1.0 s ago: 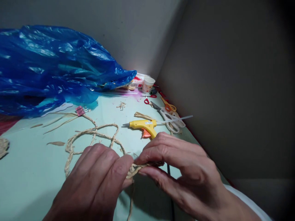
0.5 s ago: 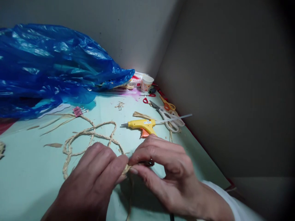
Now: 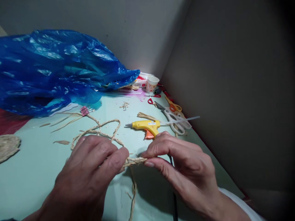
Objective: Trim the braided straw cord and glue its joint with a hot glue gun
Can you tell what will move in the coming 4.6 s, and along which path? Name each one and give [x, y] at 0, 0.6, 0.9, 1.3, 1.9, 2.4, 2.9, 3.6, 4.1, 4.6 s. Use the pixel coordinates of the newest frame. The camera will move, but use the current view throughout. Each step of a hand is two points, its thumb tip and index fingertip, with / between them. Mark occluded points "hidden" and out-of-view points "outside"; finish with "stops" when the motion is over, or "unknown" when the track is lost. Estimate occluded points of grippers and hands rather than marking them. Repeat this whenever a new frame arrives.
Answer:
braided straw cord with coiled end: [133, 162] [126, 157] [126, 158] [126, 136] [122, 145] [127, 150] [128, 151] [131, 142] [116, 142] [109, 129]
left hand: [113, 159]/[129, 158] [112, 155]/[127, 152] [114, 155]/[131, 149] [118, 139]/[117, 139] [125, 142]/[125, 153] [131, 147]/[134, 152] [135, 150]/[130, 159] [131, 149]/[133, 159] [118, 141]/[120, 149] [106, 135]/[108, 137]
right hand: [145, 159]/[146, 164] [137, 159]/[133, 165] [140, 161]/[130, 167] [142, 150]/[136, 156] [130, 156]/[129, 160] [131, 146]/[136, 129] [131, 152]/[127, 123] [131, 146]/[133, 132] [139, 141]/[132, 137] [132, 161]/[121, 151]

